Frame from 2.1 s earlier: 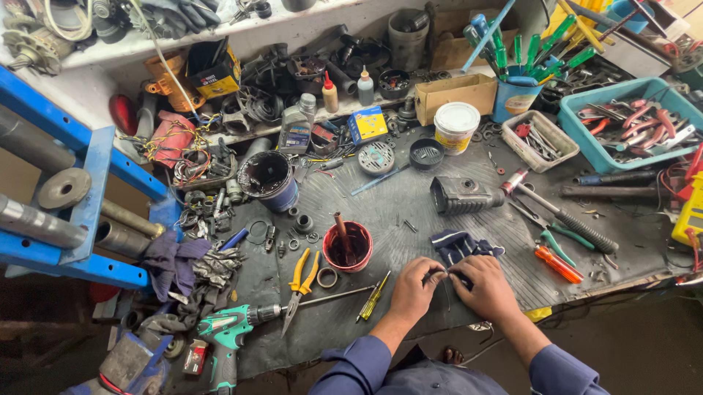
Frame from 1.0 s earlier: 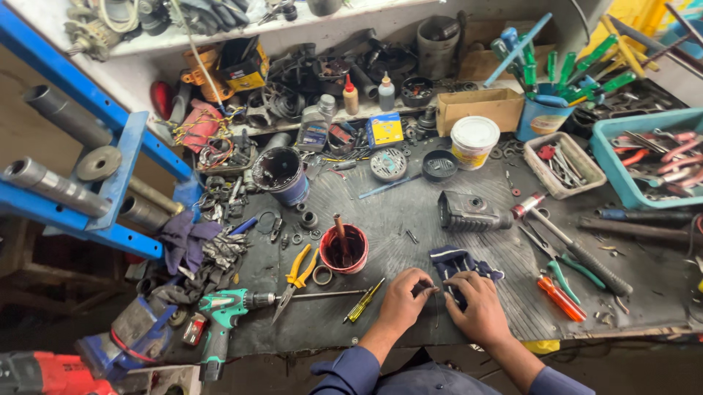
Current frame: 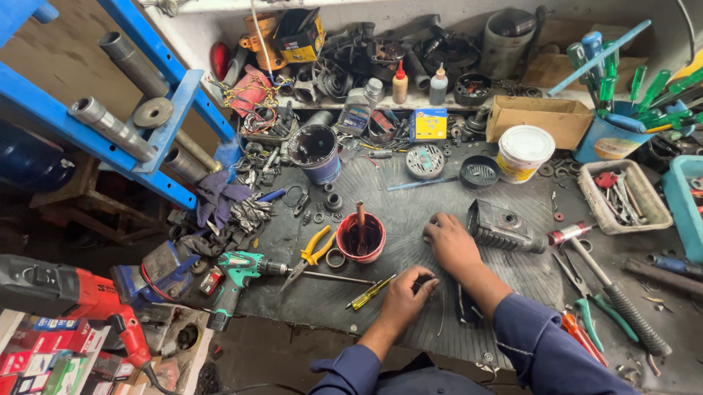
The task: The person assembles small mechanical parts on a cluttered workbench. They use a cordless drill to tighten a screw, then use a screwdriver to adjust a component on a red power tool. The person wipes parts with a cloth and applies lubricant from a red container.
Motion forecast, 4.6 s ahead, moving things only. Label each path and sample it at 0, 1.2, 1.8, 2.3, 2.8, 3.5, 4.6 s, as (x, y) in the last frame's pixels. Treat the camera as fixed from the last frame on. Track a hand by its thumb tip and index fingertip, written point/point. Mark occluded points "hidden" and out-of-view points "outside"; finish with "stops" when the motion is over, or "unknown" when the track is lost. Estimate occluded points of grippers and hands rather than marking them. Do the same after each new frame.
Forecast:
small metal spring: (428, 237) (447, 312) (431, 306) (412, 296) (440, 317) (456, 328) (463, 334)
small metal spring: (437, 243) (437, 243) (437, 243) (447, 269) (447, 313) (464, 328) (471, 333)
small black tool component: (423, 282) (443, 314) (424, 305) (406, 297) (443, 317) (465, 332) (475, 338)
left hand: (440, 280)/(432, 274) (443, 314)/(442, 304) (432, 307)/(430, 299) (420, 296)/(417, 290) (455, 317)/(450, 307) (469, 328)/(467, 321) (478, 339)/(476, 331)
right hand: (417, 233)/(416, 226) (446, 311)/(448, 307) (434, 245)/(442, 235) (431, 263)/(430, 257) (447, 313)/(448, 308) (477, 347)/(479, 329) (487, 346)/(489, 335)

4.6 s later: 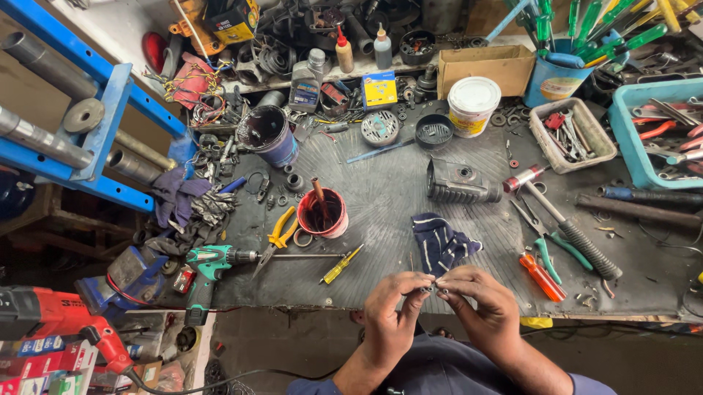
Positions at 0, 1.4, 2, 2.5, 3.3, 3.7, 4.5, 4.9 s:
small metal spring: (426, 289) (333, 335) outside (38, 363) outside outside hidden hidden
small metal spring: (437, 287) (357, 323) outside (74, 353) (56, 322) (35, 315) outside outside
small black tool component: (428, 290) (330, 339) outside (37, 365) outside outside hidden hidden
left hand: (428, 289)/(426, 283) (339, 332)/(330, 323) outside (42, 367)/(25, 373) outside outside outside outside
right hand: (444, 296)/(442, 284) (364, 328)/(358, 315) outside (89, 348)/(82, 340) (65, 335)/(53, 332) (41, 323)/(36, 317) (10, 329)/outside (4, 327)/outside

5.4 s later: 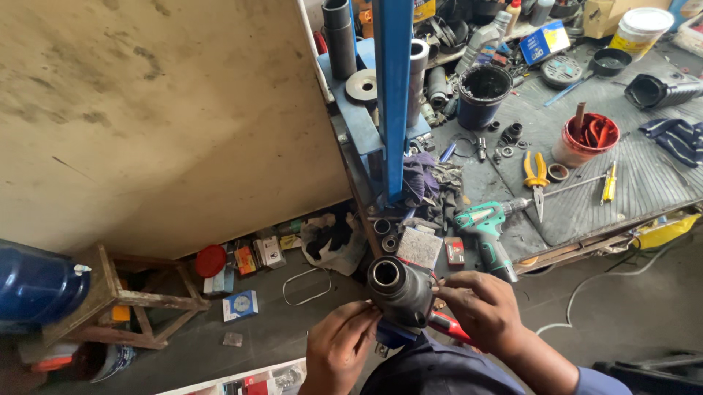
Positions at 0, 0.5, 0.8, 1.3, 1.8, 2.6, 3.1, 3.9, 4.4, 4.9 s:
teal cordless drill: (481, 222) (481, 222) (481, 222) (481, 222) (481, 222) (487, 222) (604, 275) outside outside outside
long steel screwdriver bit: (571, 187) (571, 187) (571, 187) (571, 187) (571, 187) (574, 183) (579, 201) (642, 195) (658, 177) (673, 148)
left hand: (377, 319)/(373, 309) (388, 327)/(370, 293) (395, 292)/(369, 267) (363, 278)/(333, 265) (468, 318)/(448, 306) (533, 240)/(488, 222) (603, 283)/(612, 258) outside outside outside
right hand: (444, 296)/(436, 289) (437, 312)/(434, 290) (470, 308)/(450, 287) (520, 254)/(520, 228) (534, 256)/(525, 220) (552, 248)/(536, 226) (659, 311)/(626, 254) outside outside outside

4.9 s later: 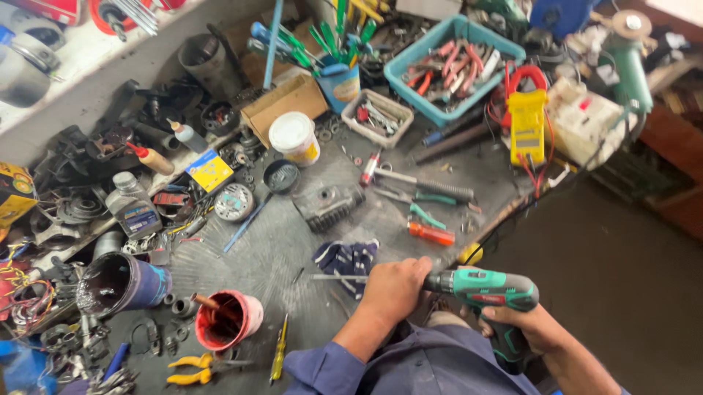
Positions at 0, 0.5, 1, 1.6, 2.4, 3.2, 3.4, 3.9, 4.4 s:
teal cordless drill: (491, 293) (509, 206) (451, 232) (452, 243) (461, 224) (446, 229) (452, 233) (516, 294) (560, 373)
long steel screwdriver bit: (339, 278) (347, 251) (357, 252) stops
left hand: (419, 278)/(417, 272) (439, 229)/(422, 215) (409, 247)/(407, 253) (275, 293)/(270, 288) (380, 332)/(370, 318) (370, 348)/(366, 328) (346, 364)/(338, 349) (264, 379)/(262, 369) (291, 386)/(286, 390)
right hand: (486, 311)/(469, 296) (508, 217)/(494, 224) (460, 249)/(438, 250) (463, 269)/(424, 243) (466, 247)/(433, 229) (451, 252)/(418, 238) (460, 260)/(433, 253) (510, 325)/(483, 296) outside/(517, 360)

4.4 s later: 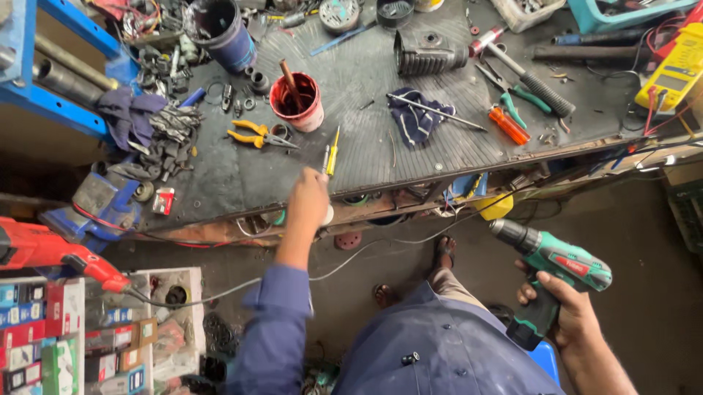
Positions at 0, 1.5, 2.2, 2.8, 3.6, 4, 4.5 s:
teal cordless drill: (564, 267) (443, 356) (450, 359) (460, 352) (478, 319) (487, 331) (496, 288)
short drill bit: (325, 160) (375, 241) (387, 241) (395, 236) (437, 215) (436, 223) (430, 186)
left hand: (331, 169)/(324, 172) (387, 247)/(405, 282) (407, 247)/(412, 285) (414, 238)/(418, 279) (479, 343)/(453, 241) (453, 281)/(472, 253) (445, 189)/(457, 221)
right hand: (538, 270)/(531, 243) (436, 338)/(431, 315) (441, 341)/(443, 321) (443, 335)/(449, 308) (485, 270)/(455, 267) (470, 318)/(484, 285) (478, 284)/(490, 246)

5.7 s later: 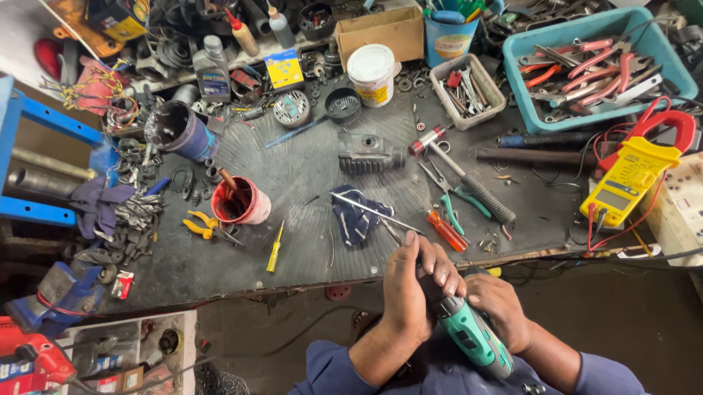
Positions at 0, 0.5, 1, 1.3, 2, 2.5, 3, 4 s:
teal cordless drill: (470, 332) (474, 333) (483, 337) (486, 330) (497, 330) (498, 356) (495, 349) (537, 105)
short drill bit: (391, 232) (394, 232) (407, 245) (410, 237) (425, 228) (396, 247) (386, 246) (552, 39)
left hand: (405, 234)/(425, 266) (407, 232)/(428, 264) (391, 237)/(438, 245) (426, 253)/(443, 234) (493, 342)/(447, 241) (422, 251)/(425, 276) (405, 247)/(415, 271) (371, 293)/(376, 282)
right hand: (453, 323)/(462, 294) (456, 324)/(462, 294) (460, 326)/(466, 296) (463, 326)/(471, 290) (467, 330)/(485, 286) (469, 340)/(477, 310) (481, 334)/(499, 318) (549, 137)/(558, 66)

